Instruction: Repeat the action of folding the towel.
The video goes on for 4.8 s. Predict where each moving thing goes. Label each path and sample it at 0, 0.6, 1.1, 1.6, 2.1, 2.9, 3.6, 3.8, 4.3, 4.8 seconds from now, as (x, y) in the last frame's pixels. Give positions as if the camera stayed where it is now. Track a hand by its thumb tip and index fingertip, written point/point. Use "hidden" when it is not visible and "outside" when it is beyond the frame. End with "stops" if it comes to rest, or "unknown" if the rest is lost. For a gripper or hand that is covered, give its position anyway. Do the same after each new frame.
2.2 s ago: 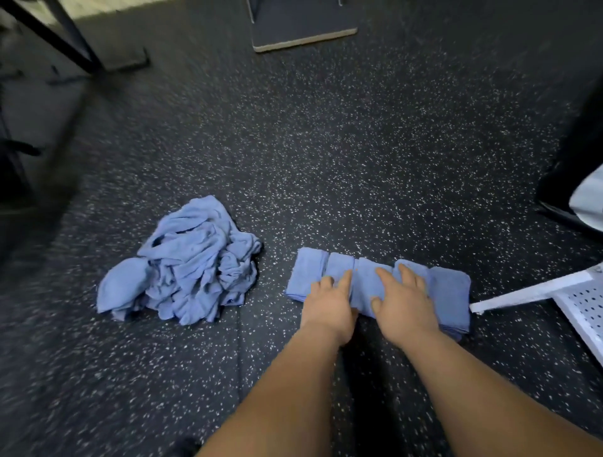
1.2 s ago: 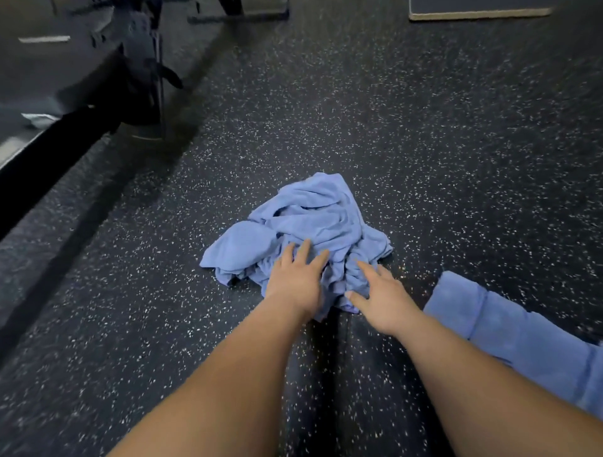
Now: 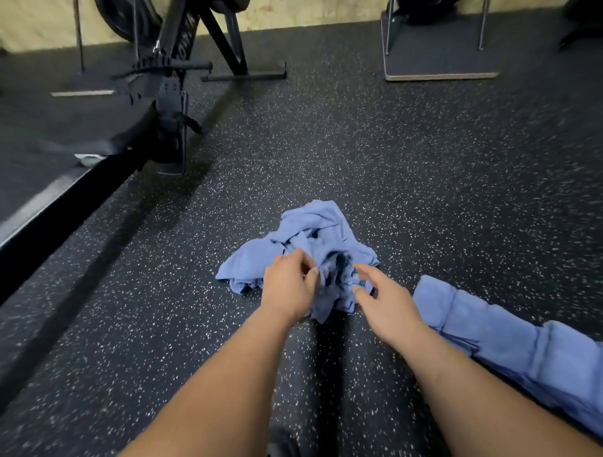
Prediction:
blue microfiber towel: (322, 273) outside (367, 430) (243, 269) outside outside outside outside outside outside
left hand: (314, 269)/(311, 271) (457, 373)/(443, 326) (209, 232)/(187, 202) (159, 187)/(160, 161) (284, 284)/(287, 288) unknown
right hand: (355, 286)/(353, 264) (466, 435)/(486, 378) (387, 216)/(384, 216) (260, 171)/(255, 150) (364, 398)/(353, 349) unknown

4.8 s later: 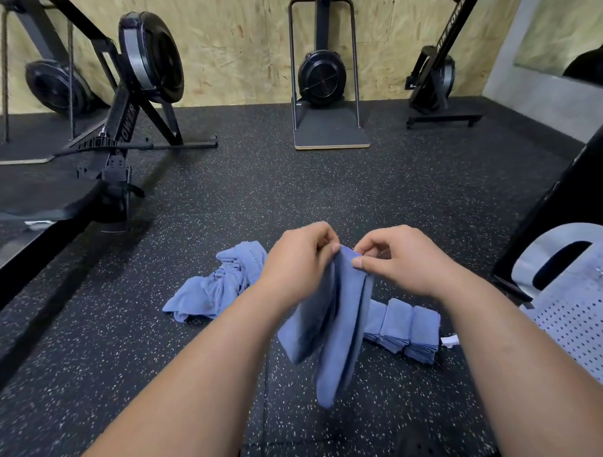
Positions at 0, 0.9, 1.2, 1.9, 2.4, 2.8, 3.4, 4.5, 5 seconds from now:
blue microfiber towel: (333, 318) (348, 315) (344, 280) (347, 318) (326, 294) (342, 305) (333, 293) (340, 270) (344, 267)
left hand: (333, 244)/(332, 249) (333, 241)/(334, 247) (286, 224)/(290, 231) (315, 239)/(327, 229) (336, 243)/(341, 228) (341, 246)/(343, 234) (315, 235)/(317, 234) (263, 232)/(266, 226) (245, 229)/(250, 231)
right hand: (354, 264)/(359, 262) (369, 260)/(374, 258) (392, 251)/(395, 250) (376, 242)/(360, 240) (348, 245)/(353, 247) (353, 256)/(352, 244) (358, 266)/(361, 258) (421, 230)/(418, 226) (399, 225)/(404, 225)

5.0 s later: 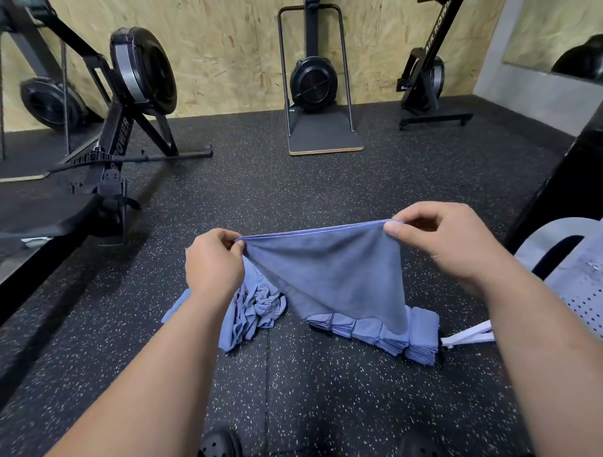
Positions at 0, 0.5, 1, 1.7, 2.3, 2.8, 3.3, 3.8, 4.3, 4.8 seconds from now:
blue microfiber towel: (334, 273) (345, 263) (346, 274) (353, 281) (350, 305) (355, 313) (380, 326) (391, 350) (414, 356) (436, 315)
left hand: (236, 239)/(241, 241) (268, 242)/(269, 242) (256, 220)/(260, 228) (304, 240)/(305, 244) (347, 252)/(346, 254) (336, 265)/(349, 257) (322, 287)/(322, 288) (333, 274)/(336, 272) (368, 281)/(363, 280) (374, 262)/(378, 242)
right hand: (386, 229)/(392, 229) (434, 210)/(438, 215) (431, 211)/(431, 215) (389, 225)/(391, 231) (357, 252)/(356, 252) (362, 260)/(362, 255) (406, 270)/(406, 264) (440, 293)/(443, 294) (468, 295)/(472, 295) (476, 265)/(480, 262)

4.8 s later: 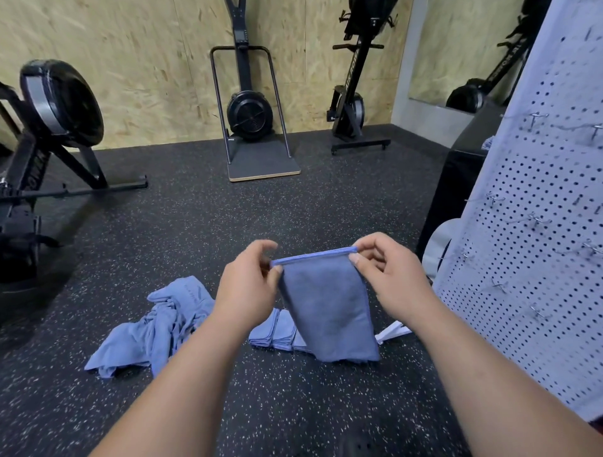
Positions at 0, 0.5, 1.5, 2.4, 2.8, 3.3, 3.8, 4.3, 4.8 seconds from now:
blue microfiber towel: (328, 304) (315, 316) (293, 273) (309, 287) (314, 304) (310, 299) (316, 303) (322, 295) (312, 264)
left hand: (278, 267)/(279, 249) (309, 270)/(312, 263) (216, 251)/(224, 252) (303, 264)/(310, 259) (311, 247)/(322, 262) (308, 258)/(310, 262) (319, 262)/(324, 261) (325, 271)/(325, 260) (228, 228)/(237, 256)
right hand: (352, 258)/(353, 255) (329, 289)/(328, 281) (349, 255)/(357, 250) (329, 264)/(323, 258) (329, 262)/(333, 260) (331, 266)/(340, 259) (330, 267)/(338, 258) (331, 267)/(342, 251) (378, 232)/(380, 229)

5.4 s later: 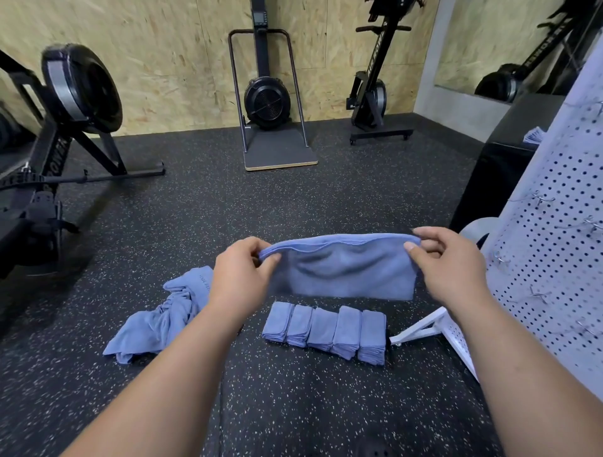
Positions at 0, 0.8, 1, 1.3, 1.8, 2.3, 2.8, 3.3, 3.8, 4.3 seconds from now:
blue microfiber towel: (339, 267) (326, 257) (329, 263) (331, 270) (331, 270) (331, 268) (335, 273) (330, 255) (330, 274) (330, 280)
left hand: (273, 256)/(273, 259) (247, 231)/(247, 238) (242, 223)/(243, 233) (251, 232)/(249, 236) (252, 231)/(238, 218) (270, 270)/(270, 236) (265, 267)/(263, 272) (249, 226)/(246, 258) (267, 266)/(265, 271) (276, 264)/(268, 272)
right hand: (408, 246)/(411, 240) (404, 231)/(405, 237) (415, 221)/(411, 227) (405, 227)/(410, 227) (408, 239)/(402, 230) (398, 268)/(394, 233) (404, 257)/(397, 249) (409, 230)/(405, 233) (398, 263)/(398, 259) (388, 263)/(391, 258)

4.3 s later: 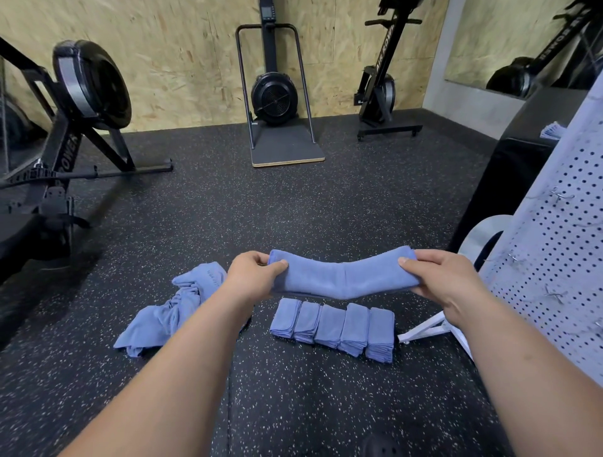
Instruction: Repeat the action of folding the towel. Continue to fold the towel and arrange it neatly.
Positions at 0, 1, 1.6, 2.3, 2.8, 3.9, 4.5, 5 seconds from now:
blue microfiber towel: (343, 277) (358, 262) (337, 292) (332, 311) (335, 317) stops
blue microfiber towel: (215, 294) (215, 294) (215, 294) (215, 294) (215, 294) (215, 294) (224, 304) (209, 306)
left hand: (287, 261)/(279, 268) (334, 264)/(335, 265) (333, 285)/(327, 293) (320, 311)/(327, 294) (330, 324)/(327, 304) (236, 320)/(236, 300) (209, 316)/(207, 299) (191, 286)/(201, 279)
right hand: (401, 261)/(404, 256) (374, 243)/(364, 251) (341, 300)/(344, 293) (338, 320)/(346, 300) (339, 330)/(338, 312) (264, 311)/(263, 290) (245, 315)/(248, 293) (216, 293)/(211, 270)

